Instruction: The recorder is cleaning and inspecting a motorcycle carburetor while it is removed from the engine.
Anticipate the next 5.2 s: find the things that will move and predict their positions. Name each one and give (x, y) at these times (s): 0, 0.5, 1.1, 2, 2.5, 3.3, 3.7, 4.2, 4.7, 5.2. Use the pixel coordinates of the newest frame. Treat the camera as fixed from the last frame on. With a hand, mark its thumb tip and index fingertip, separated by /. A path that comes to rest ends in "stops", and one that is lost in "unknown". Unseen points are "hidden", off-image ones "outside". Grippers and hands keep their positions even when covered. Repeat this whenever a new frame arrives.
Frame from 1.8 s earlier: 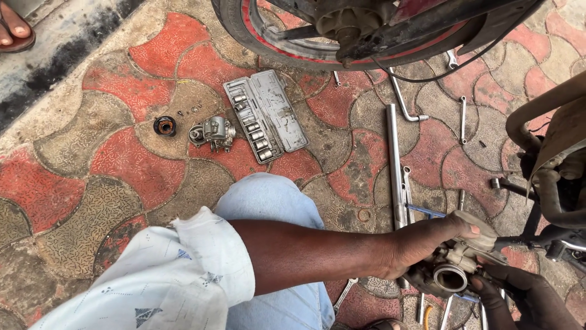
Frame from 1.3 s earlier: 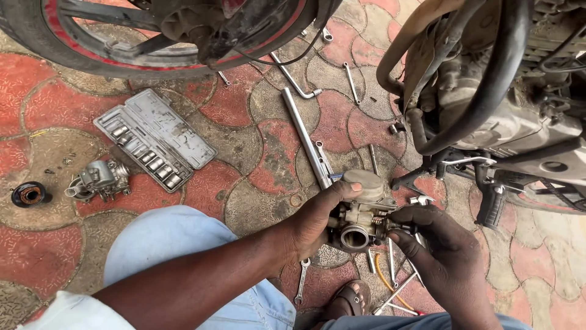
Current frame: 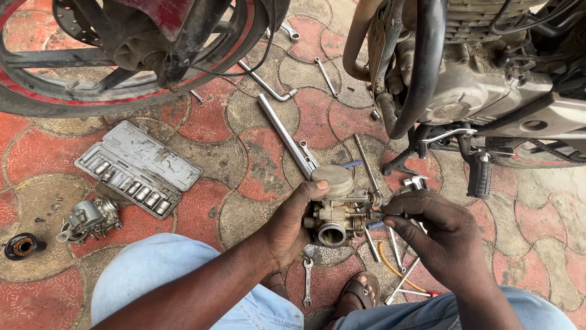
dirty brownish carburetor with domed cap: (336, 207) (329, 203) (291, 187) (297, 200) (299, 201) stops
brass choke plunger with spring and black cap: (377, 215) (388, 212) (416, 224) (406, 214) (402, 218) (406, 218) (410, 216) (408, 210) (424, 192) (430, 182)
left hand: (321, 184)/(335, 185) (309, 180)/(328, 183) (240, 157)/(296, 139) (232, 166)/(305, 151) (235, 165)/(299, 146) (242, 168)/(304, 152) (243, 168)/(307, 151) (244, 167)/(313, 156) (249, 170)/(313, 160) (248, 168)/(316, 164)
right hand: (391, 224)/(391, 215) (412, 221)/(413, 213) (449, 226)/(455, 215) (440, 221)/(444, 215) (436, 229)/(443, 229) (441, 223)/(450, 224) (439, 222)/(446, 220) (436, 218)/(443, 215) (439, 211)/(452, 210) (432, 202)/(433, 197)

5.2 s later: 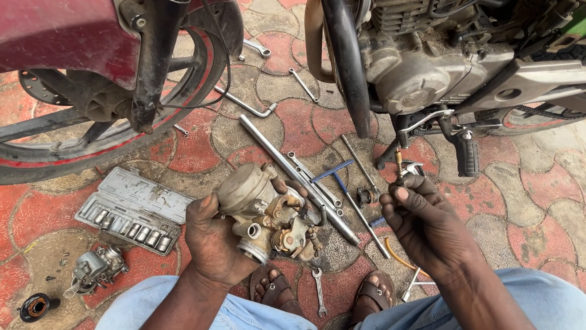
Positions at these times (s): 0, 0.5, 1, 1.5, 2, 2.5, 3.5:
dirty brownish carburetor with domed cap: (266, 215) (265, 218) (264, 221) (182, 170) (196, 176) (253, 182) (407, 181)
brass choke plunger with spring and black cap: (400, 171) (391, 184) (400, 177) (321, 217) hidden hidden hidden
left hand: (205, 195)/(276, 178) (196, 197)/(280, 193) (194, 198)/(277, 195) (95, 170)/(161, 125) (132, 174)/(185, 152) (233, 168)/(252, 157) (308, 214)/(299, 187)
right hand: (406, 190)/(406, 185) (398, 208)/(398, 192) (405, 198)/(399, 191) (323, 223)/(328, 230) (296, 206)/(303, 195) (287, 174)/(289, 147) (395, 200)/(418, 167)

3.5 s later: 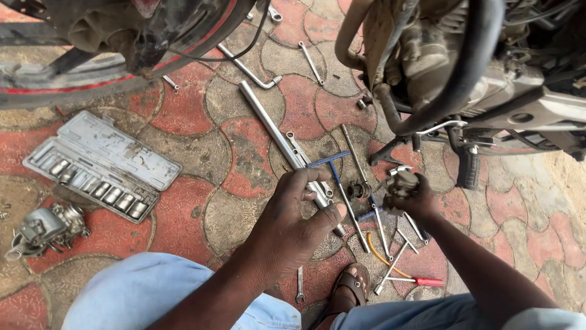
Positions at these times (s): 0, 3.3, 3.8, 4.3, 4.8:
silver carburetor body with open top: (49, 229) (149, 184) (249, 200) (317, 211) (293, 217)
left hand: (342, 211)/(325, 176) (187, 190)/(160, 138) (355, 216)/(344, 189) (331, 242)/(303, 183) (263, 244)/(279, 188)

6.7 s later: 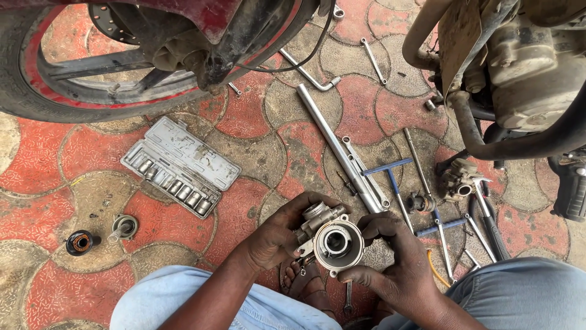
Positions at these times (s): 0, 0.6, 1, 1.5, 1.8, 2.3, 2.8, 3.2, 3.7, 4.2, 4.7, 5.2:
silver carburetor body with open top: (330, 238) (322, 247) (328, 223) (318, 220) (324, 217) (319, 226) (302, 204) (314, 240) (326, 243) (335, 256) (349, 250) (341, 241)
left hand: (304, 251)/(334, 199) (291, 260)/(329, 200) (297, 240)/(325, 191) (304, 233)/(317, 196) (308, 234)/(315, 196) (308, 231)/(311, 197) (282, 213)/(289, 175) (303, 219)/(322, 203) (320, 242)/(330, 215) (337, 245)/(346, 227) (342, 244)/(349, 212) (327, 224)/(341, 206)
right hand: (345, 280)/(366, 233) (339, 296)/(357, 246) (346, 257)/(363, 221) (335, 270)/(328, 229) (332, 270)/(333, 226) (364, 288)/(336, 229) (362, 255)/(365, 236) (380, 303)/(393, 291) (372, 286)/(383, 283) (399, 296)/(404, 289) (424, 314)/(447, 321) (421, 257)/(414, 260)

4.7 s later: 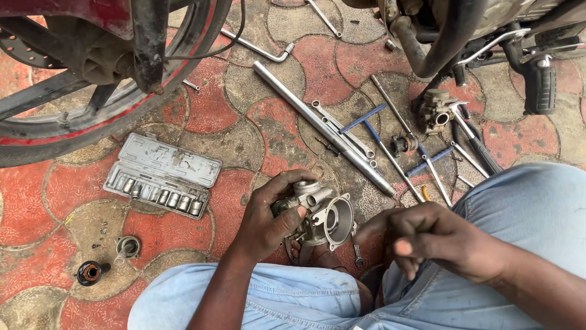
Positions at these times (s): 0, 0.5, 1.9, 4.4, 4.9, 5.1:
silver carburetor body with open top: (317, 216) (311, 209) (328, 231) (312, 196) (304, 196) (300, 196)
left hand: (304, 212)/(313, 180) (289, 197)/(306, 178) (318, 215)/(328, 202) (310, 173)/(316, 199) unknown
right hand: (400, 254)/(426, 255) (396, 203)/(392, 208) (365, 263)/(344, 235) unknown

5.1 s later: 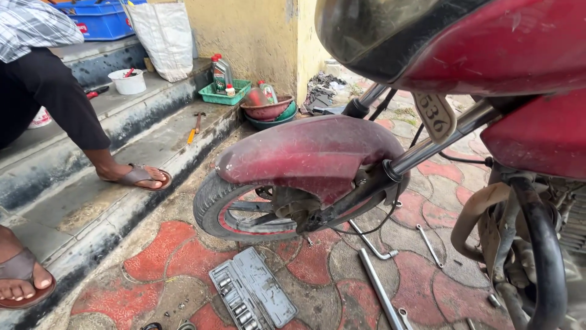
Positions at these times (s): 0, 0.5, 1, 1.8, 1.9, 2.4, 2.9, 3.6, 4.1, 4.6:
silver carburetor body with open top: outside outside (346, 328) outside outside outside outside outside outside (336, 322)

